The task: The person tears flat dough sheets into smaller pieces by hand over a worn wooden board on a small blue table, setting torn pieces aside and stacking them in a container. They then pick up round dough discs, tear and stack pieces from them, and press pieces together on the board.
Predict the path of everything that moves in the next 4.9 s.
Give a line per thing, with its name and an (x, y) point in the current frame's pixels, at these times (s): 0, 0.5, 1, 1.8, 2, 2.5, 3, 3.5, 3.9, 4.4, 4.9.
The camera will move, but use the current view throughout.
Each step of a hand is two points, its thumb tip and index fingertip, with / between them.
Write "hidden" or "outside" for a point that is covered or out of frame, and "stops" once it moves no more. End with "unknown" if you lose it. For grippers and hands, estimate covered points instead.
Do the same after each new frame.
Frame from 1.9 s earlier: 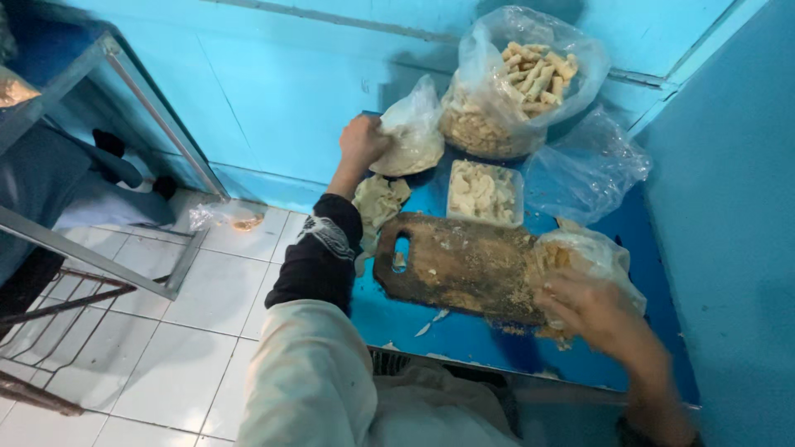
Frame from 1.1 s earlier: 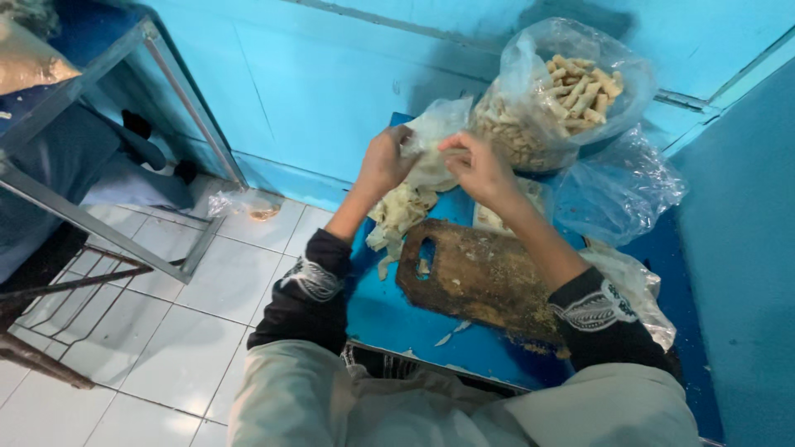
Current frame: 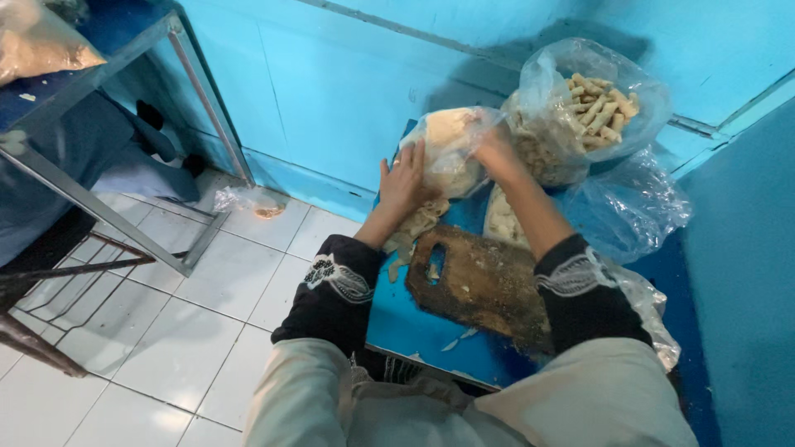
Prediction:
clear plastic bag of round dough sheets: (450, 151) (456, 152) (461, 161) (458, 169) stops
stack of round dough sheets: hidden (586, 208) (465, 302) (560, 262) (432, 330) (525, 309) (556, 301) (570, 353) (549, 338) (479, 281) (407, 324)
left hand: (451, 192)/(426, 120) (461, 153)/(465, 94) (464, 154)/(462, 117) (418, 320)/(430, 247) (419, 298)/(435, 239) (393, 269)/(402, 244) (420, 265)/(425, 261) (439, 251)/(437, 252) (438, 204)/(433, 198) (415, 205)/(416, 196) (397, 216)/(377, 217)
right hand: (451, 103)/(450, 112) (651, 196)/(611, 185) (486, 295)/(497, 276) (567, 273)/(580, 265) (456, 322)/(456, 311) (551, 311)/(560, 291) (589, 301)/(605, 292) (604, 355)/(615, 346) (583, 339)/(595, 324) (504, 267)/(498, 255) (434, 338)/(423, 314)

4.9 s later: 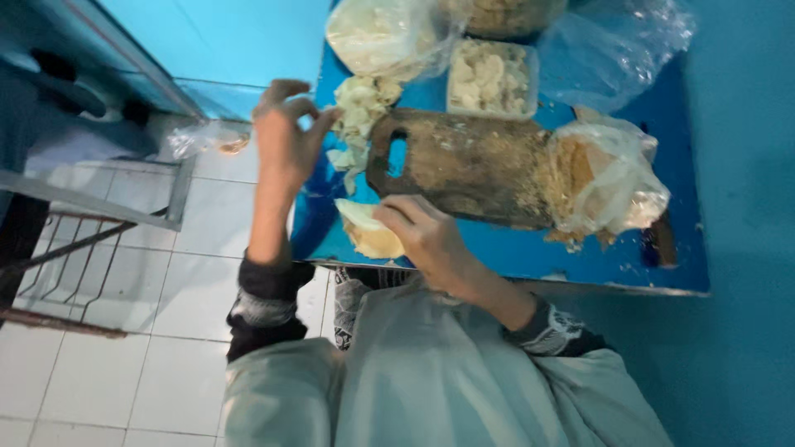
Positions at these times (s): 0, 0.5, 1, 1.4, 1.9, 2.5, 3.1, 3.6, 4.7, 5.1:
stack of round dough sheets: (371, 230) (433, 162) (451, 246) (490, 181) (475, 145) (486, 178) (450, 157) (460, 177) (451, 183) (455, 186)
left hand: (337, 113)/(315, 119) (315, 179)/(311, 169) (300, 204)/(298, 196) (382, 205)/(377, 191) (455, 190)/(445, 159) (468, 212)/(470, 157) (405, 156)/(446, 141) (430, 187)/(461, 167) (439, 201)/(453, 176) (448, 200)/(451, 170)
right hand: (404, 236)/(386, 215) (479, 162)/(471, 143) (489, 262)/(471, 254) (530, 173)/(537, 154) (527, 139)/(520, 122) (522, 158)/(515, 132) (462, 232)/(458, 204) (470, 205)/(468, 197) (461, 211)/(457, 210) (483, 188)/(476, 186)

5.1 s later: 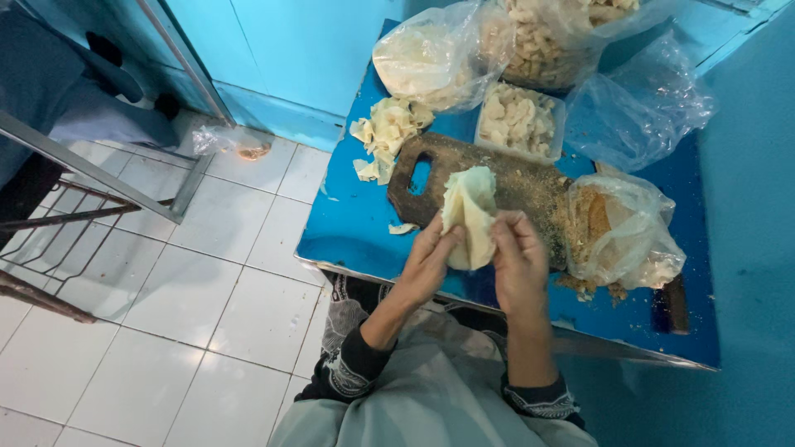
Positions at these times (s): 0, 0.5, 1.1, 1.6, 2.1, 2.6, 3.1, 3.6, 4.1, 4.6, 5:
stack of round dough sheets: (470, 217) (471, 209) (476, 220) (462, 225) (462, 229) (417, 221) (343, 209) (342, 216) (327, 215) (339, 216) (373, 210)
thin round dough sheet: hidden hidden hidden hidden hidden (496, 212) (533, 128) (470, 180) (465, 185) (463, 192) (496, 188)
left hand: (460, 230)/(467, 201) (469, 236)/(474, 197) (456, 234)/(460, 198) (449, 222)/(456, 208) (470, 248)/(460, 222) (399, 217)/(404, 197) (314, 206)/(317, 187) (319, 211)/(322, 191) (300, 213)/(305, 192) (312, 212)/(317, 193) (369, 193)/(374, 189)
right hand: (497, 223)/(491, 220) (484, 230)/(477, 225) (497, 225)/(500, 211) (499, 236)/(505, 214) (492, 230)/(496, 226) (546, 206)/(539, 200) (513, 166)/(515, 159) (452, 233)/(458, 205) (389, 223)/(411, 201) (410, 221)/(422, 209) (610, 219)/(620, 204)

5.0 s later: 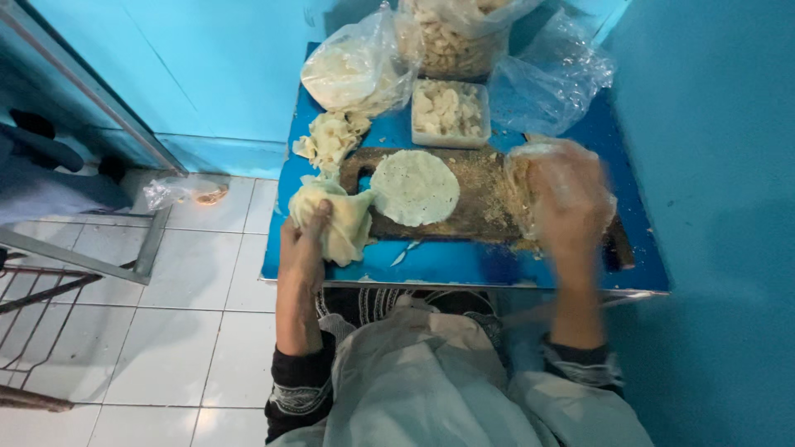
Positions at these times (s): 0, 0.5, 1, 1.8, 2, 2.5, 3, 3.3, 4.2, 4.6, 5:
stack of round dough sheets: (333, 217) (350, 209) (358, 212) (410, 215) (438, 223) (460, 208) (440, 220) (408, 219) (329, 223) (344, 220) (395, 212)
thin round dough sheet: hidden hidden hidden hidden hidden hidden (481, 219) (501, 210) (446, 181) (444, 178) (442, 174)
left hand: (324, 202)/(330, 199) (350, 196)/(354, 193) (346, 193)/(352, 191) (393, 204)/(400, 192) (426, 205)/(438, 196) (475, 223)/(472, 201) (452, 219)/(455, 205) (396, 210)/(399, 200) (323, 207)/(327, 200) (339, 205)/(341, 196) (374, 200)/(389, 193)
right hand: (540, 177)/(544, 162) (605, 208)/(613, 189) (620, 208)/(627, 183) (492, 228)/(494, 206) (457, 249)/(465, 224) (485, 222)/(485, 210) (512, 202)/(490, 193) (533, 190)/(524, 184) (447, 205)/(442, 200) (438, 217)/(428, 202) (457, 210)/(454, 194)

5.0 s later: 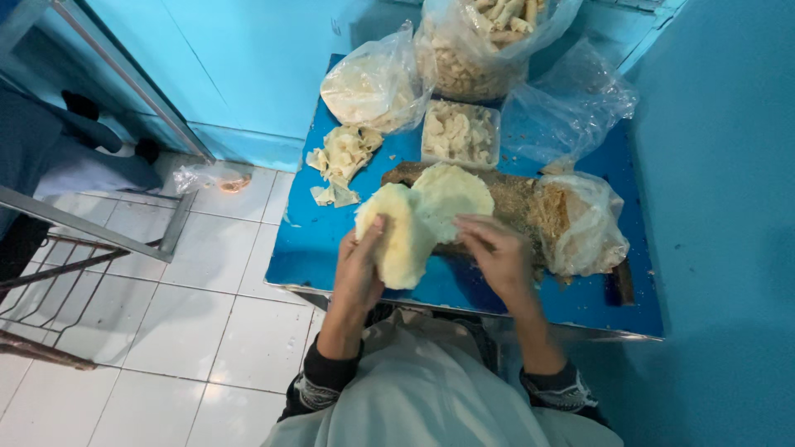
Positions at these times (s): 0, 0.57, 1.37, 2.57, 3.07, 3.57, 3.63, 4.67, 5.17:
stack of round dough sheets: (397, 233) (429, 223) (456, 221) (455, 219) (456, 216) (435, 227) (429, 227) (346, 220) (343, 222)
thin round dough sheet: hidden hidden hidden hidden hidden (471, 235) (475, 233) (447, 206) (448, 206)
left hand: (378, 221)/(394, 213) (393, 214)/(432, 208) (466, 232)/(464, 204) (461, 239)/(456, 213) (442, 223)/(439, 214) (446, 227)/(441, 212) (431, 221)/(430, 208) (323, 205)/(326, 195) (320, 207)/(321, 197)
right hand: (459, 237)/(456, 221) (435, 264)/(455, 241) (483, 230)/(475, 229) (469, 231)/(465, 229) (497, 219)/(475, 204) (471, 229)/(468, 214) (480, 223)/(476, 211) (456, 236)/(444, 214) (490, 205)/(489, 199)

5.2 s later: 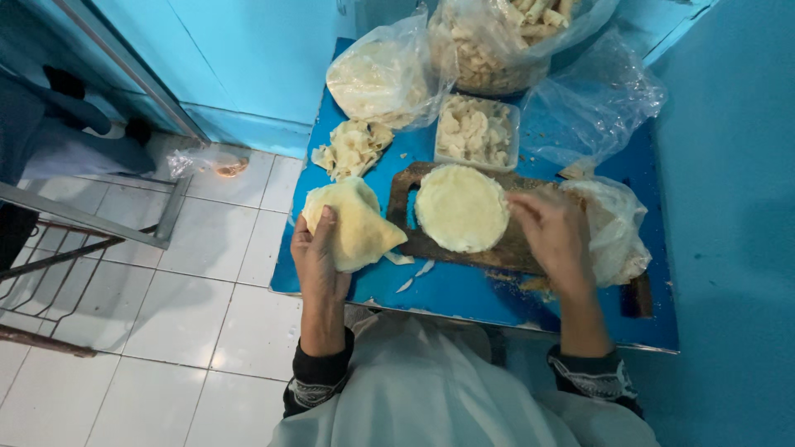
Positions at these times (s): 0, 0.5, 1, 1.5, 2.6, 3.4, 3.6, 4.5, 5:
stack of round dough sheets: (350, 225) (350, 225) (351, 225) (346, 225) (440, 215) (452, 242) (453, 247) (347, 226) (347, 228)
thin round dough sheet: hidden hidden hidden hidden hidden hidden (473, 238) (557, 216) (461, 206)
left hand: (327, 210)/(328, 197) (327, 209)/(327, 196) (328, 210)/(328, 195) (322, 212)/(322, 198) (412, 222)/(442, 203) (447, 244)/(452, 224) (452, 250)/(448, 226) (312, 216)/(317, 204) (318, 218)/(323, 206)
right hand: (508, 209)/(506, 201) (490, 200)/(502, 196) (493, 196)/(504, 190) (500, 201)/(511, 192) (436, 243)/(448, 228) (465, 230)/(476, 216) (473, 231)/(478, 220) (587, 195)/(569, 187) (471, 228)/(464, 218)

